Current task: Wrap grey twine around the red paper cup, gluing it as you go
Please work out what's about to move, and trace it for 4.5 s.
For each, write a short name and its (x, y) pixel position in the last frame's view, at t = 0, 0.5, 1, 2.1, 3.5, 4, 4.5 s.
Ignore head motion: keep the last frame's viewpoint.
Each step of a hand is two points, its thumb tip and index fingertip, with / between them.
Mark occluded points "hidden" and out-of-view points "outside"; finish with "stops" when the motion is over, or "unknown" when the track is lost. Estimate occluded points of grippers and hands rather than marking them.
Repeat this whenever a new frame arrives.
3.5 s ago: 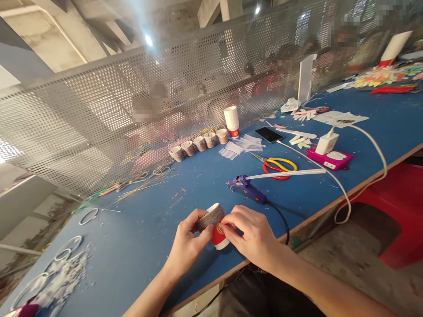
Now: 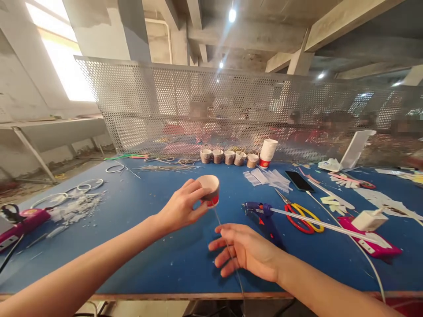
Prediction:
red paper cup wrapped with twine: (210, 191) (150, 155) (125, 146) (220, 193) (225, 206) (221, 200) (220, 200)
grey twine: (231, 254) (264, 255) hidden (229, 229) (226, 235) (227, 229) (225, 233)
blue hot glue gun: (260, 213) (260, 213) (260, 213) (262, 213) (243, 205) (253, 207) (245, 215)
left hand: (205, 201)/(213, 197) (150, 166)/(151, 154) (121, 152)/(121, 144) (215, 196)/(219, 189) (227, 208)/(228, 207) (222, 203)/(221, 204) (221, 205)/(220, 205)
right hand: (221, 229)/(218, 231) (262, 175)/(250, 179) unknown

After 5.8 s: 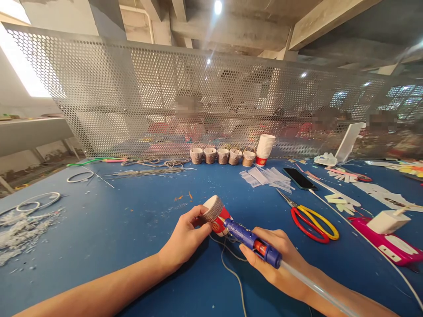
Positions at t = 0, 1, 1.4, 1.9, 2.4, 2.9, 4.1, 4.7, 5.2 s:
red paper cup wrapped with twine: (218, 216) (217, 221) (217, 222) (218, 222) (218, 224) (218, 222) (207, 203) (190, 183) (204, 205)
grey twine: (227, 262) (229, 259) (230, 259) (230, 259) (231, 259) (231, 258) (230, 244) stops
blue hot glue gun: (251, 241) (256, 230) (258, 228) (260, 226) (260, 226) (268, 209) (262, 187) (247, 181) (247, 187)
left hand: (216, 224)/(216, 224) (213, 227)/(210, 225) (213, 226)/(210, 224) (214, 226)/(214, 222) (213, 227)/(215, 223) (214, 228)/(212, 227) (197, 210)/(194, 209) (182, 190)/(180, 187) (197, 210)/(196, 211)
right hand: (244, 243)/(254, 256) (249, 237)/(255, 254) (250, 235)/(260, 254) (251, 232)/(269, 257) (250, 232)/(272, 256) (252, 219)/(258, 231) (254, 197)/(255, 201) (239, 189)/(239, 189) (240, 191)/(244, 192)

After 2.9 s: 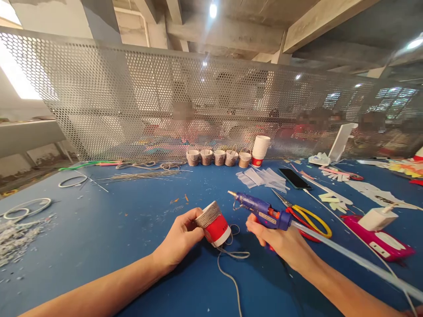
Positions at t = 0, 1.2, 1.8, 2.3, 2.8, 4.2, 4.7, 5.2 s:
red paper cup wrapped with twine: (213, 225) (201, 206) (184, 186) (199, 208) (200, 199) (206, 213) (208, 233) (207, 230)
grey twine: (226, 261) (224, 246) (223, 247) (224, 245) (223, 241) (234, 268) (236, 278) (235, 276)
blue hot glue gun: (261, 210) (256, 188) (242, 182) (243, 188) (249, 180) stops
left hand: (209, 231)/(207, 230) (191, 213)/(189, 212) (176, 194)/(174, 191) (192, 213)/(191, 214) (192, 206)/(192, 204) (197, 220)/(201, 222) (200, 231)/(207, 220) (204, 227)/(206, 224)
right hand: (246, 220)/(253, 232) (249, 198)/(250, 202) (234, 190)/(235, 191) (236, 193)/(240, 194) (243, 210)/(232, 213) (214, 217)/(211, 225) (216, 224)/(214, 230) (215, 227)/(216, 230)

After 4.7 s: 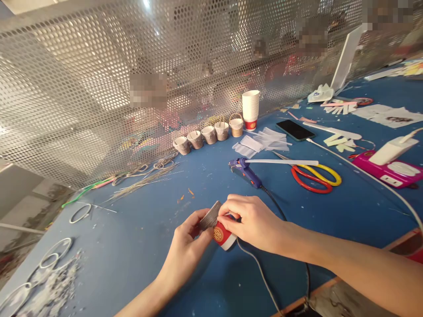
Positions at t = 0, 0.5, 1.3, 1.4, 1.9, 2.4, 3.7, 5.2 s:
red paper cup wrapped with twine: (219, 227) (218, 225) (215, 226) (215, 226) (214, 224) (212, 221) (216, 224) (45, 268)
grey twine: (256, 261) (255, 260) (254, 258) (253, 258) (252, 257) (252, 257) (255, 259) (229, 236)
left hand: (211, 228)/(216, 213) (214, 225)/(215, 218) (210, 227)/(208, 228) (210, 226)/(206, 229) (204, 226)/(202, 231) (208, 221)/(205, 229) (207, 223)/(204, 228) outside
right hand: (225, 216)/(224, 224) (224, 219)/(226, 224) (222, 220)/(226, 225) (222, 220)/(226, 224) (223, 216)/(226, 221) (223, 212)/(219, 209) (224, 211)/(215, 201) (232, 199)/(239, 205)

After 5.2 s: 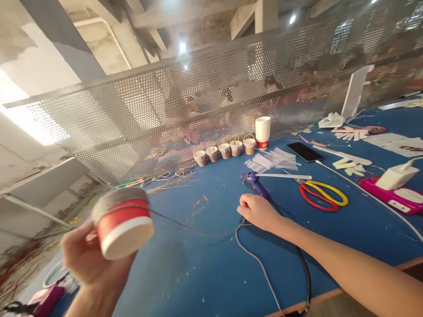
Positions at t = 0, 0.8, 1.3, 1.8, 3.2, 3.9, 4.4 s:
red paper cup wrapped with twine: (124, 223) (185, 212) (186, 213) (187, 215) hidden hidden hidden
grey twine: (238, 238) (231, 244) hidden hidden (225, 253) (242, 262) (256, 270)
left hand: (97, 217)/(103, 205) (175, 207)/(176, 210) unknown
right hand: (243, 206)/(248, 211) (175, 185)/(187, 196) (78, 256)/(87, 252) (87, 269)/(96, 262) (107, 257)/(106, 260) (86, 253)/(91, 251) (151, 253)/(142, 255)

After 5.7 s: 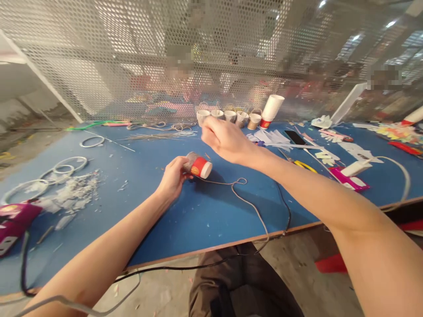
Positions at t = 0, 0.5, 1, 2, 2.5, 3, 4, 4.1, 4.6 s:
red paper cup wrapped with twine: (199, 166) hidden hidden (231, 170) (236, 164) (234, 171) (235, 174) (234, 173) (230, 168)
grey twine: (239, 189) hidden hidden (257, 202) (260, 201) (260, 201) (261, 202) (262, 200) (255, 202)
right hand: (202, 135)/(201, 139) (74, 186)/(69, 188) (73, 232)/(48, 226) (231, 184)/(229, 162) (237, 173)/(240, 156) (245, 168)/(243, 174) (246, 167)/(246, 173) (248, 165)/(247, 172) (240, 171)/(239, 173)

